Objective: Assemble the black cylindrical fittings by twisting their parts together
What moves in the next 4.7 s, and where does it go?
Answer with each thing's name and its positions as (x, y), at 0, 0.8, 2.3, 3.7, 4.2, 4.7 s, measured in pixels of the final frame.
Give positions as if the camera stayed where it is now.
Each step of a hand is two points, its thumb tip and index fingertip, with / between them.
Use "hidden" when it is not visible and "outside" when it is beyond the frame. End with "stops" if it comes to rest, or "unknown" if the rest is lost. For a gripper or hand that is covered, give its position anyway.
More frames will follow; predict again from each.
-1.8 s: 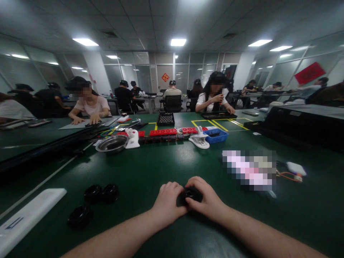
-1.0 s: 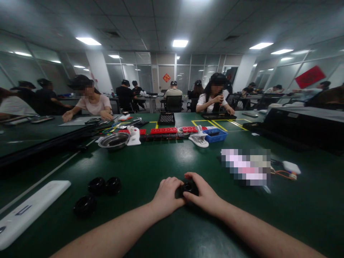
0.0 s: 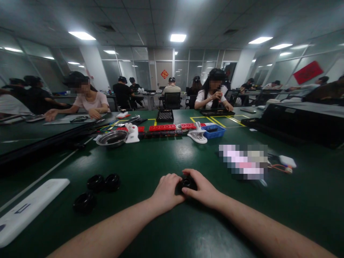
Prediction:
right hand: (185, 190)/(183, 174) (189, 190)/(182, 179) (188, 190)/(184, 181) (186, 189)/(186, 180) stops

